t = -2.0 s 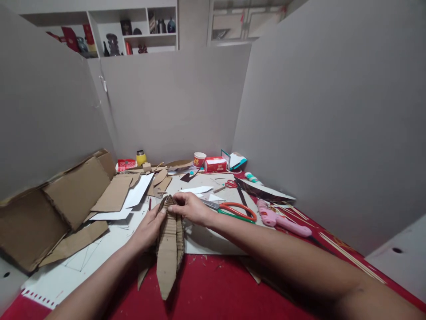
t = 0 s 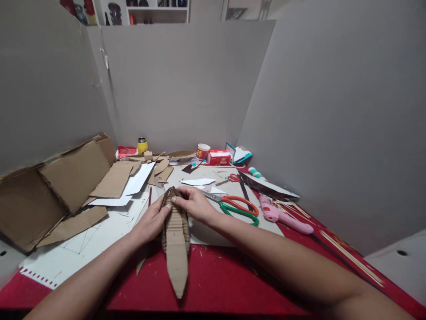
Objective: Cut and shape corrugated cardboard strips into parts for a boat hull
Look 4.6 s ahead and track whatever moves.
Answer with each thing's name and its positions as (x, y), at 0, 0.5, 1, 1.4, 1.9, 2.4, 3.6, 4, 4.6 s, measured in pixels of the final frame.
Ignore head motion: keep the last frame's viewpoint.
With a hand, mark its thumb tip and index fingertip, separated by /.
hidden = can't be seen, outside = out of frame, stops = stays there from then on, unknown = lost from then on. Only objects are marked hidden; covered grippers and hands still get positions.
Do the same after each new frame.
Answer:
pointed corrugated cardboard strip: (176, 238) (183, 234) (175, 227) (175, 221) (160, 206) (153, 205) (163, 192) (187, 164) (150, 177)
cardboard boat hull: (173, 222) (175, 219) (174, 212) (175, 208) (152, 205) (145, 210) (157, 206) (151, 212) (151, 212)
large scissors with green and orange handles: (228, 204) (228, 204) (228, 204) (228, 204) (228, 204) (228, 204) (228, 204) (228, 204) (218, 200)
left hand: (174, 203)/(178, 193) (177, 205)/(177, 189) (164, 187)/(181, 191) (168, 185)/(186, 193) (147, 182)/(161, 186) (147, 182)/(156, 188) (151, 180)/(165, 189) (138, 173)/(140, 171) (158, 183)/(158, 189)
right hand: (173, 200)/(171, 201) (172, 198)/(170, 197) (172, 188)/(170, 187) (174, 187)/(172, 185) (176, 226)/(166, 208) (165, 216)/(157, 219) (172, 199)/(169, 203) (193, 173)/(189, 167) (218, 198)/(214, 195)

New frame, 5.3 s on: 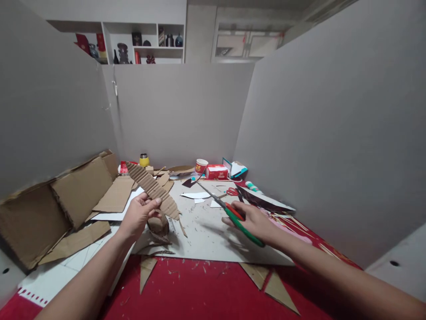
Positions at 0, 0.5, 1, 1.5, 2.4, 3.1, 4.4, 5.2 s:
pointed corrugated cardboard strip: (153, 189) (142, 184) (143, 187) (141, 186) (139, 188) (140, 189) (146, 194) (152, 219)
large scissors with green and orange handles: (228, 209) (208, 231) (205, 233) (203, 234) (205, 234) (205, 238) (203, 235) (217, 178)
left hand: (164, 200)/(161, 195) (158, 193)/(155, 191) (164, 198)/(161, 196) (162, 197)/(159, 196) (160, 196)/(158, 194) (163, 199)/(161, 196) (168, 204)/(167, 202) (178, 224)/(177, 218)
right hand: (225, 217)/(234, 219) (204, 242)/(205, 241) (197, 241)/(208, 246) (198, 245)/(205, 252) (198, 245)/(207, 255) (196, 246)/(209, 254) (191, 242)/(208, 249) (192, 196)/(200, 189)

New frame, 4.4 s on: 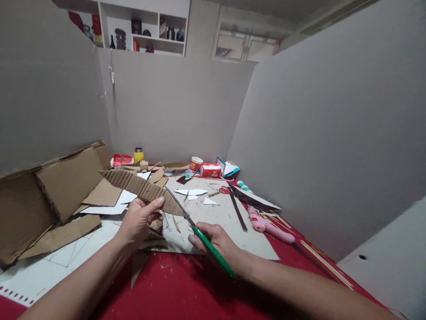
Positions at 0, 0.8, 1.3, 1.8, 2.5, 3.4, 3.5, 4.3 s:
pointed corrugated cardboard strip: (142, 188) (149, 213) (165, 244) (162, 234) (160, 242) (164, 254) (161, 255) (158, 252)
large scissors with green and orange handles: (196, 230) (218, 174) (194, 185) (192, 224) (191, 229) (203, 228) (209, 220) (200, 195)
left hand: (164, 198)/(163, 196) (173, 219)/(172, 213) (171, 204)/(170, 205) (156, 192)/(155, 193) (160, 194)/(158, 194) (171, 206)/(169, 208) (171, 204)/(168, 206) (179, 214)/(179, 209)
right hand: (186, 237)/(202, 244) (191, 191)/(198, 184) (177, 200)/(184, 195) (185, 239)/(188, 232) (181, 238)/(195, 242) (193, 234)/(207, 242) (199, 227)/(212, 235) (183, 214)/(190, 205)

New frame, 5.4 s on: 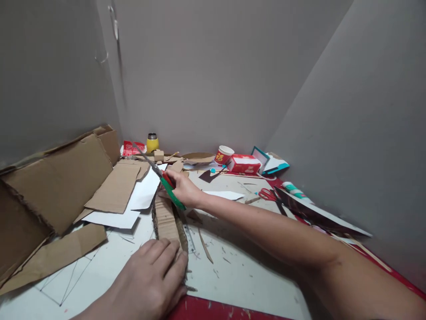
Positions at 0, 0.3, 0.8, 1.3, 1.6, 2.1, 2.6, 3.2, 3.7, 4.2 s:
pointed corrugated cardboard strip: (165, 222) (169, 226) (169, 225) (172, 228) (172, 231) (173, 230) (174, 230) (172, 239) (173, 240) (177, 236)
cardboard boat hull: (170, 224) (172, 228) (172, 228) (173, 231) (172, 234) (173, 234) (175, 234) (175, 243) (175, 244) (178, 242)
large scissors with green and orange handles: (162, 179) (161, 188) (204, 186) (210, 197) stops
left hand: (184, 276)/(188, 255) (170, 272)/(188, 250) (173, 276)/(189, 260) (177, 275)/(186, 268) (174, 279)/(175, 279) (175, 278)/(182, 280) (177, 274)/(182, 276) (178, 289)/(175, 299) (174, 281)/(184, 284) (161, 273)/(176, 243)
right hand: (159, 193)/(161, 184) (161, 199)/(161, 191) (207, 195)/(209, 192) (191, 250)/(185, 253) (189, 283)/(185, 272) (184, 281)/(182, 273) (189, 213)/(184, 210) (172, 218)/(178, 216) (172, 219)/(173, 216) (177, 211)/(174, 208)

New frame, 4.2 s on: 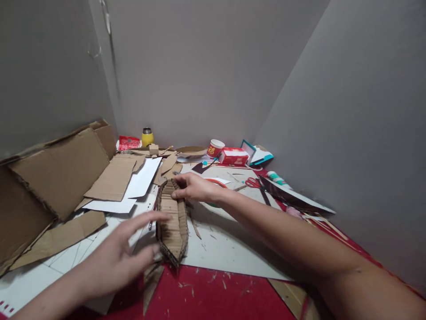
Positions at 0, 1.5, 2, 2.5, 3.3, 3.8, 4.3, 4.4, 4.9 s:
pointed corrugated cardboard strip: (171, 218) (182, 199) (174, 203) (175, 208) (202, 171) (183, 187) (182, 231) (182, 227) (177, 230)
cardboard boat hull: (172, 221) (177, 190) (170, 191) (171, 197) (203, 167) (183, 184) (181, 230) (181, 227) (176, 229)
large scissors with green and orange handles: (213, 181) (213, 181) (213, 181) (213, 181) (213, 181) (213, 181) (213, 181) (213, 181) (202, 187)
left hand: (156, 242)/(168, 218) (186, 183)/(186, 182) (170, 186)/(174, 181) (170, 186)/(177, 189) (158, 172)/(176, 175) (174, 182)/(173, 178) (179, 215)/(174, 205) (180, 212)/(175, 205) (180, 210)/(175, 206)
right hand: (171, 197)/(168, 194) (194, 240)/(193, 250) (180, 233)/(183, 247) (173, 228)/(177, 243) (230, 162)/(222, 160) (207, 190)/(206, 179) (210, 197)/(208, 199) (207, 200)/(205, 199) (205, 186)/(204, 181)

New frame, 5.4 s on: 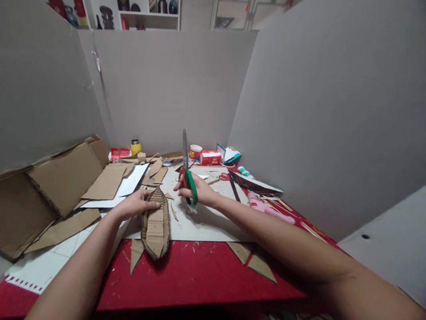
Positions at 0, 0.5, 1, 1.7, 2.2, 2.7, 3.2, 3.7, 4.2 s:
pointed corrugated cardboard strip: (155, 224) (162, 226) (166, 222) (173, 223) (172, 221) (176, 222) (179, 219) (176, 212) (181, 216)
cardboard boat hull: (156, 225) (162, 229) (166, 225) (174, 225) (172, 226) (178, 228) (182, 234) stops
large scissors with green and orange handles: (188, 174) (178, 183) (174, 187) (174, 188) (179, 187) (181, 199) (183, 194) (202, 202) (199, 206)
left hand: (163, 206)/(164, 203) (168, 208)/(166, 198) (165, 203)/(167, 192) (167, 201)/(169, 200) (165, 202)/(168, 200) (168, 203)/(168, 202) (167, 193)/(163, 191) (160, 184)/(154, 173) (163, 187)/(154, 173)
right hand: (179, 190)/(182, 183) (168, 198)/(174, 192) (173, 196)/(172, 189) (171, 198)/(172, 189) (175, 197)/(182, 193) (179, 210)/(188, 206) (182, 203)/(189, 202) (200, 214)/(202, 209) (200, 217)/(198, 206)

